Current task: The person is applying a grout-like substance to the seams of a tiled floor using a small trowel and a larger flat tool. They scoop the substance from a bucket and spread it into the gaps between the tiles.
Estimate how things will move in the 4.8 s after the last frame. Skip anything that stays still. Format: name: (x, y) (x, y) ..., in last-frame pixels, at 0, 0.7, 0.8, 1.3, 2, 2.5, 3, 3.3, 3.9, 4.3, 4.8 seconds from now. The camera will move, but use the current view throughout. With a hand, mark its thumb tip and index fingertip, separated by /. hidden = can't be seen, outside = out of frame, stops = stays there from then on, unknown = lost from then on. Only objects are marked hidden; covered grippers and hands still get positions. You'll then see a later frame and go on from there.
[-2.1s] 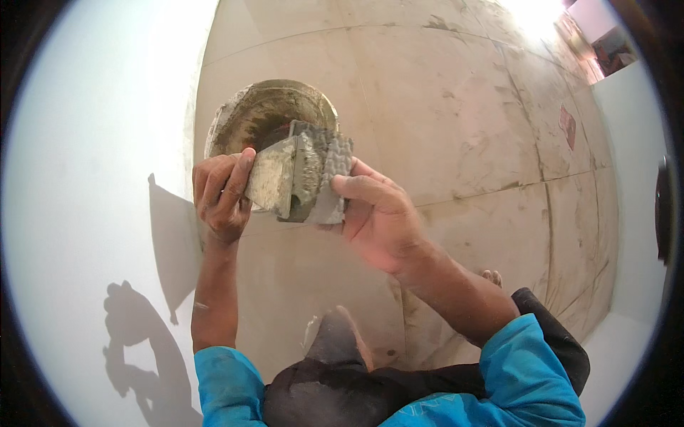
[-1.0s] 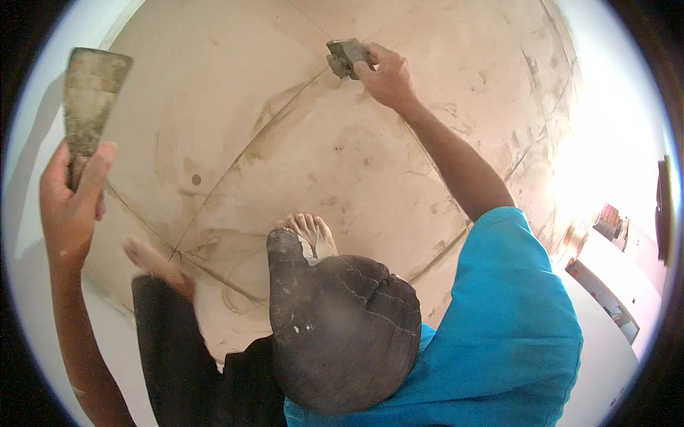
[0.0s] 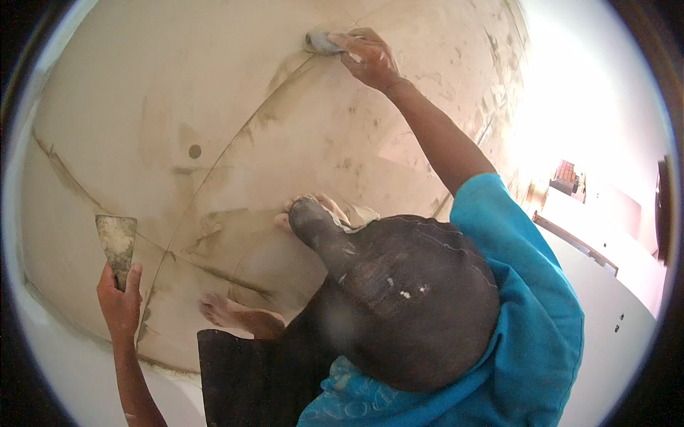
metal putty knife: (118, 246) (118, 256) (110, 251) (92, 255) (95, 275) (93, 257) (80, 217) (76, 207) hidden hidden hidden
gray rectangular grout spreader: (325, 43) (299, 65) (301, 72) (362, 40) (250, 114) (260, 158) (331, 85) (246, 155) (275, 122) (204, 196) (191, 227)
left hand: (136, 265)/(132, 268) (137, 274)/(133, 279) (129, 265)/(125, 276) (114, 267)/(115, 279) (116, 282)/(120, 294) (115, 263)/(118, 276) (98, 216)/(102, 224) (91, 201)/(91, 199) (81, 221)/(89, 227) (77, 234)/(81, 233) (76, 236)/(82, 239)
right hand: (344, 53)/(332, 38) (317, 77)/(304, 58) (314, 87)/(297, 74) (361, 51)/(365, 45) (278, 133)/(254, 119) (273, 163)/(263, 148) (333, 91)/(342, 81) (260, 165)/(249, 149) (277, 141)/(285, 125) (226, 213)/(211, 207) (213, 237)/(198, 232)

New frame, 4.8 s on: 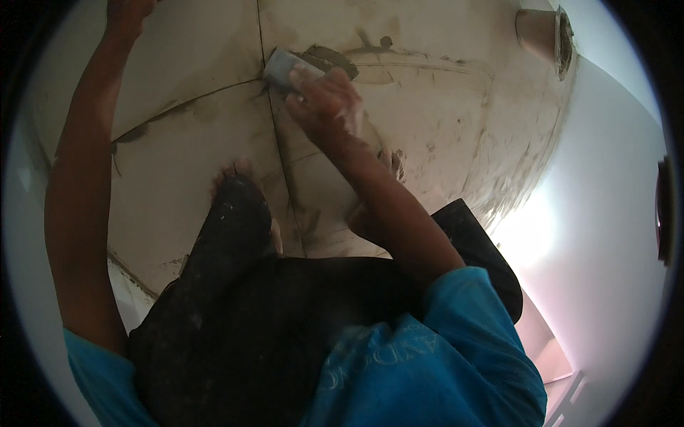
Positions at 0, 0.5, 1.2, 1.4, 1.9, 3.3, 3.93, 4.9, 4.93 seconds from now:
metal putty knife: hidden hidden hidden hidden hidden (60, 72) (74, 61) outside outside
gray rectangular grout spreader: (289, 70) (347, 67) (281, 13) (282, 40) (284, 70) outside outside outside outside
left hand: outside outside outside outside (77, 26)/(78, 39) (79, 48)/(76, 66) (93, 49)/(89, 69) outside unknown
right hand: (295, 100)/(294, 80) (337, 85)/(352, 79) (315, 30)/(283, 15) (314, 29)/(288, 17) (313, 56)/(284, 60) outside outside outside outside

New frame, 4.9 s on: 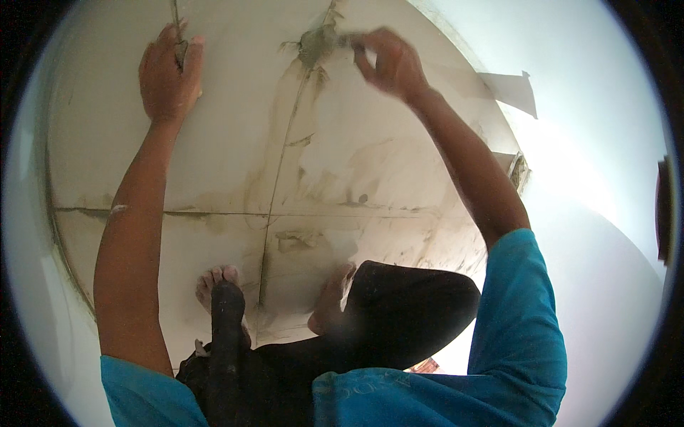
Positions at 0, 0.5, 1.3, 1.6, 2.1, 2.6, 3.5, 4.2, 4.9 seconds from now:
metal putty knife: (177, 29) (187, 23) (191, 23) (185, 27) (192, 25) (189, 25) (193, 22) (190, 23) (194, 18)
gray rectangular grout spreader: (348, 42) (349, 35) outside outside outside (290, 34) (320, 21) (349, 27) (361, 1)
left hand: (200, 43)/(181, 22) (204, 43)/(182, 20) (207, 48)/(186, 30) (205, 51)/(181, 27) (210, 49)/(191, 39) (210, 49)/(188, 33) (208, 47)/(191, 42) (207, 51)/(185, 28) (213, 43)/(193, 34)
right hand: (358, 54)/(346, 38) (342, 50)/(344, 40) (342, 1)/outside outside outside (314, 43)/(303, 23) (319, 38)/(325, 16) (346, 39)/(345, 27) (350, 13)/(359, 10)

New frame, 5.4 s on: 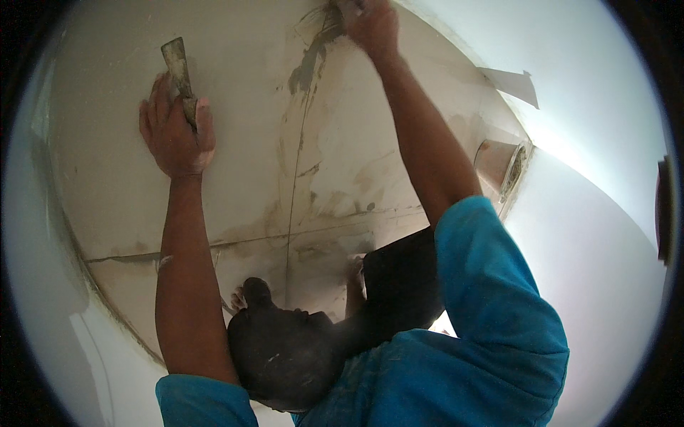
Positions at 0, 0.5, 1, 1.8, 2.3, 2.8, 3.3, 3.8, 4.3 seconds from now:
metal putty knife: (180, 73) (176, 75) (173, 77) (177, 80) (170, 82) (166, 83) (173, 77) (170, 69) (168, 72)
gray rectangular grout spreader: (344, 11) (344, 1) (298, 117) outside (306, 44) (295, 51) (286, 122) (340, 33) hidden
left hand: (204, 99)/(172, 77) (205, 101)/(171, 76) (199, 101)/(172, 83) (201, 104)/(182, 99) (197, 106)/(167, 86) (194, 106)/(173, 97) (196, 103)/(179, 95) (193, 100)/(170, 87) (193, 96)/(166, 77)
right hand: (334, 14)/(339, 0) outside (312, 120)/(307, 102) (359, 5)/outside (317, 54)/(317, 36) (310, 47)/(317, 36) (311, 124)/(296, 111) (333, 43)/(335, 29) (349, 6)/outside

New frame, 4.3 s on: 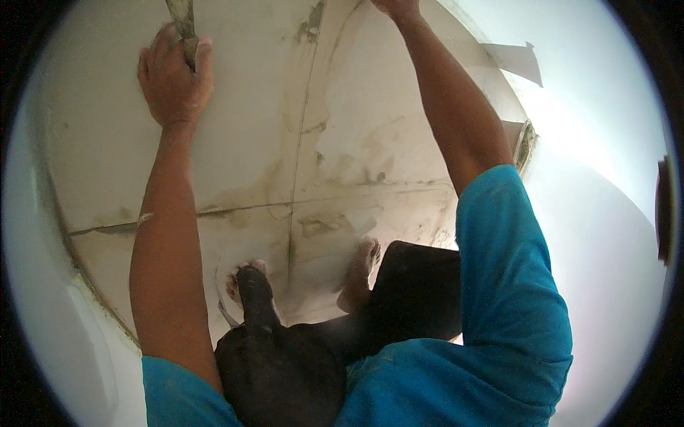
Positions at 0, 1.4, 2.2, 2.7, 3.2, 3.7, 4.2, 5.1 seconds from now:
metal putty knife: (183, 17) (289, 132) (320, 168) (342, 134) (328, 135) (329, 132) (348, 138) (163, 37)
gray rectangular grout spreader: hidden (416, 113) (393, 131) (450, 120) (420, 127) (431, 115) (402, 114) (297, 52)
left hand: (205, 41)/(179, 22) (267, 171)/(263, 171) (290, 207)/(279, 200) (316, 174)/(313, 174) (297, 170)/(296, 176) (298, 166)/(289, 178) (311, 175)/(298, 183) (188, 64)/(176, 73)
right hand: outside (424, 139)/(431, 105) (424, 147)/(410, 141) (439, 156)/(464, 121) (409, 159)/(429, 133) (421, 149)/(436, 117) (393, 151)/(412, 121) (308, 57)/(302, 40)

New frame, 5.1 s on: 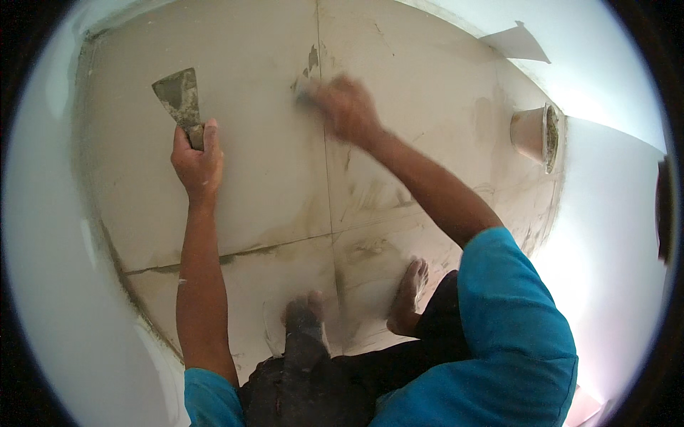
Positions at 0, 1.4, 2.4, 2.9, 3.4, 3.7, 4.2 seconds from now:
metal putty knife: (182, 104) (191, 103) (224, 128) (159, 156) (158, 150) (167, 144) (165, 148)
gray rectangular grout spreader: (308, 94) (341, 37) (367, 96) (316, 77) (291, 92) (319, 54) hidden
left hand: (210, 125)/(202, 133) (216, 122)/(205, 126) (225, 149)/(217, 132) (190, 176)/(184, 179) (191, 167)/(184, 178) (195, 168)/(187, 177) (194, 163)/(196, 174)
right hand: (320, 97)/(310, 82) (343, 59)/(333, 46) (374, 87)/(359, 77) (334, 83)/(319, 66) (311, 88)/(301, 72) (329, 73)/(318, 61) (377, 48)/(371, 35)

